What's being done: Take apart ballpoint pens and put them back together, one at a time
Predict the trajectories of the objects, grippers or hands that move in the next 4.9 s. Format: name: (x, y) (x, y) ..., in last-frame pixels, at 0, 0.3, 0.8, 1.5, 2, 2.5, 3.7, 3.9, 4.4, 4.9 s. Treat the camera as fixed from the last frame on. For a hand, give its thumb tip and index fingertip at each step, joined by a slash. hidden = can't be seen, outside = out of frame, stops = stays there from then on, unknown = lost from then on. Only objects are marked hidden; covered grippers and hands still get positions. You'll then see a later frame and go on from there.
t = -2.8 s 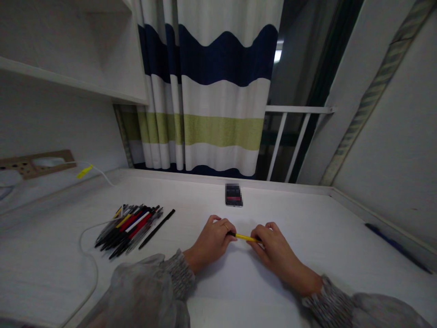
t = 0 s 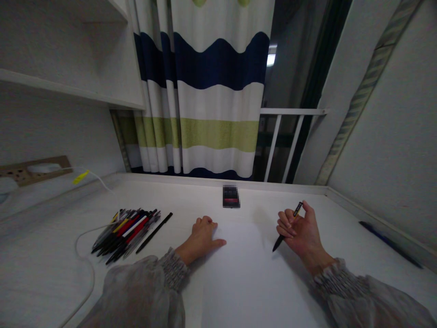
yellow and black ballpoint pen: (288, 226) (287, 229) (287, 228) (268, 226) (245, 221) (228, 217) (235, 214) (242, 210) (282, 219) (290, 232)
left hand: (224, 242)/(218, 228) (225, 243)/(218, 229) (226, 243)/(218, 230) (226, 243)/(218, 230) (227, 244)/(219, 231) (228, 244)/(219, 230) (227, 244)/(219, 230) (226, 245)/(219, 231) (216, 244)/(211, 231) (210, 242)/(208, 229)
right hand: (299, 202)/(296, 222) (299, 206)/(292, 215) (299, 205)/(290, 212) (275, 207)/(259, 219) (234, 222)/(234, 224) (223, 217)/(226, 225) (224, 212)/(227, 221) (234, 205)/(236, 220) (272, 209)/(271, 208) (279, 214)/(275, 200)

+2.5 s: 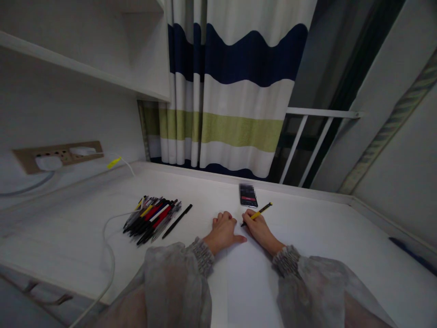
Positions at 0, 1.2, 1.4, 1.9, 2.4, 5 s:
yellow and black ballpoint pen: (256, 215) (265, 213) (275, 210) (322, 224) (328, 238) (409, 249)
left hand: (248, 241)/(237, 227) (247, 241)/(237, 227) (245, 242)/(237, 227) (235, 240)/(229, 226) (230, 238)/(226, 224) (230, 237)/(227, 223)
right hand: (243, 214)/(246, 223) (246, 210)/(248, 219) (257, 204)/(258, 219) (300, 213)/(297, 211) (307, 219)/(299, 204) (411, 252)/(405, 251)

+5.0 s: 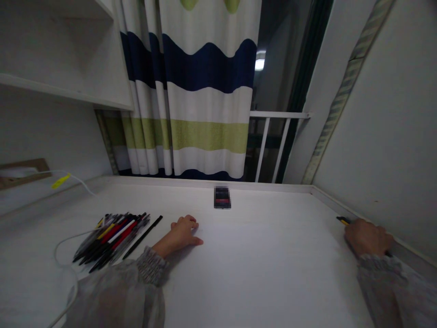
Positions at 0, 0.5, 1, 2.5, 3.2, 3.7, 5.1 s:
yellow and black ballpoint pen: (348, 224) (362, 237) stops
black pen barrel: (152, 227) (152, 227) hidden (237, 222) (237, 225) stops
black pen grip and tip section: (130, 251) (130, 251) hidden (214, 222) (213, 228) stops
left hand: (201, 243)/(199, 229) (201, 240)/(198, 224) (161, 216)/(161, 216) (215, 234)/(215, 217) (216, 232)/(213, 230) (215, 229)/(213, 230) (214, 227)/(212, 230)
right hand: (351, 226)/(348, 227) (261, 216)/(259, 217) (239, 238)/(237, 241) (246, 219)/(249, 230) (246, 217)/(250, 231) (244, 221)/(249, 233) (246, 220)/(245, 223)

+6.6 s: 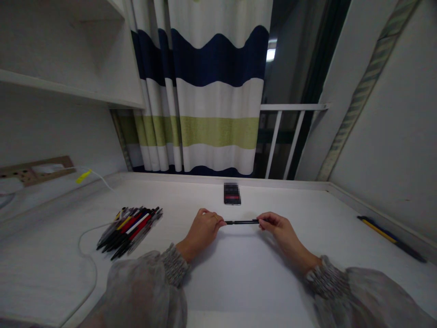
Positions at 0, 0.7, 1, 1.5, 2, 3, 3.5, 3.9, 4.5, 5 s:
black pen barrel: (249, 221) (259, 216) (263, 217) (267, 218) (259, 235) stops
black pen grip and tip section: (226, 222) (225, 221) (224, 223) (225, 222) (225, 221) (225, 222) (223, 224) (225, 224) (224, 240) (225, 236)
thin ink refill: hidden (238, 219) (237, 222) (237, 221) (233, 218) (247, 220) (251, 223) (252, 228) (238, 245) (237, 245)
left hand: (225, 222)/(224, 225) (219, 219)/(219, 226) (219, 221)/(218, 227) (220, 221)/(219, 226) (222, 222)/(219, 228) (219, 224)/(221, 223) (217, 224)/(220, 224) (223, 226)/(226, 224) (221, 240)/(230, 243) (230, 242)/(233, 238)
right hand: (258, 220)/(258, 220) (269, 212)/(268, 211) (271, 213)/(270, 213) (267, 219)/(263, 219) (256, 245)/(257, 251) (262, 218)/(262, 220) (265, 217)/(265, 218) (261, 230)/(257, 232) (246, 259)/(239, 258) (243, 241)/(239, 235)

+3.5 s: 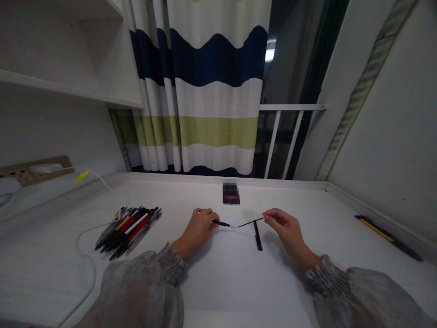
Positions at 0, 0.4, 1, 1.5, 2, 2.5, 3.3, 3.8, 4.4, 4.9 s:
black pen grip and tip section: (222, 223) (223, 224) (223, 240) (223, 236) (225, 239) (223, 239) (220, 240) (221, 235) stops
thin ink refill: (250, 222) (251, 227) (236, 244) stops
left hand: (216, 224)/(219, 223) (222, 225)/(225, 223) (219, 240)/(229, 242) (229, 241)/(232, 237) (227, 245)/(233, 244) (227, 243)/(232, 243) (230, 248)/(231, 244) (219, 223)/(222, 224) (210, 233)/(203, 231) (210, 224)/(210, 224)
right hand: (264, 216)/(263, 218) (260, 229)/(256, 231) (244, 259)/(238, 258) (241, 241)/(237, 234) (244, 239)/(236, 230) (250, 227)/(247, 233) (251, 231)/(249, 232) (266, 216)/(263, 219) (270, 222)/(277, 223) (269, 215)/(273, 220)

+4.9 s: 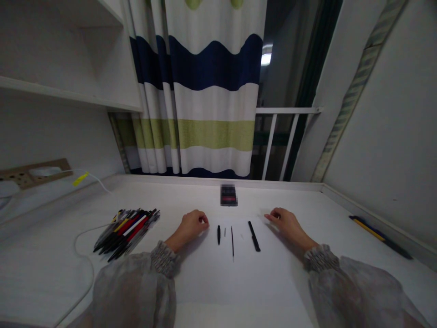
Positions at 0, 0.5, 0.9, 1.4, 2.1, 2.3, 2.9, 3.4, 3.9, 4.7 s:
black pen grip and tip section: (218, 235) (218, 235) (218, 235) (218, 235) (218, 235) (218, 235) (218, 235) (218, 235) (221, 230) (219, 220)
thin ink refill: (232, 243) (232, 241) (234, 240) (234, 238) (233, 229) (233, 228) (235, 227) (234, 222) stops
small metal pen spring: (225, 232) (225, 232) (222, 224) (220, 214) (220, 217) (221, 217) (223, 223) (226, 217) (228, 216) hidden
left hand: (208, 225)/(207, 226) (229, 234)/(224, 233) (225, 229)/(226, 231) (217, 217)/(220, 215) (216, 216)/(220, 217) (217, 217)/(221, 218) (222, 222)/(228, 221) (225, 226)/(223, 207) (224, 233)/(219, 233) (220, 222)/(219, 220)
right hand: (265, 215)/(270, 221) (231, 249)/(236, 248) (240, 243)/(239, 245) (240, 243)/(240, 243) (241, 235)/(239, 237) (241, 235)/(240, 237) (244, 230)/(241, 232) (243, 228)/(239, 230) (245, 226)/(241, 228) (249, 227)/(244, 229)

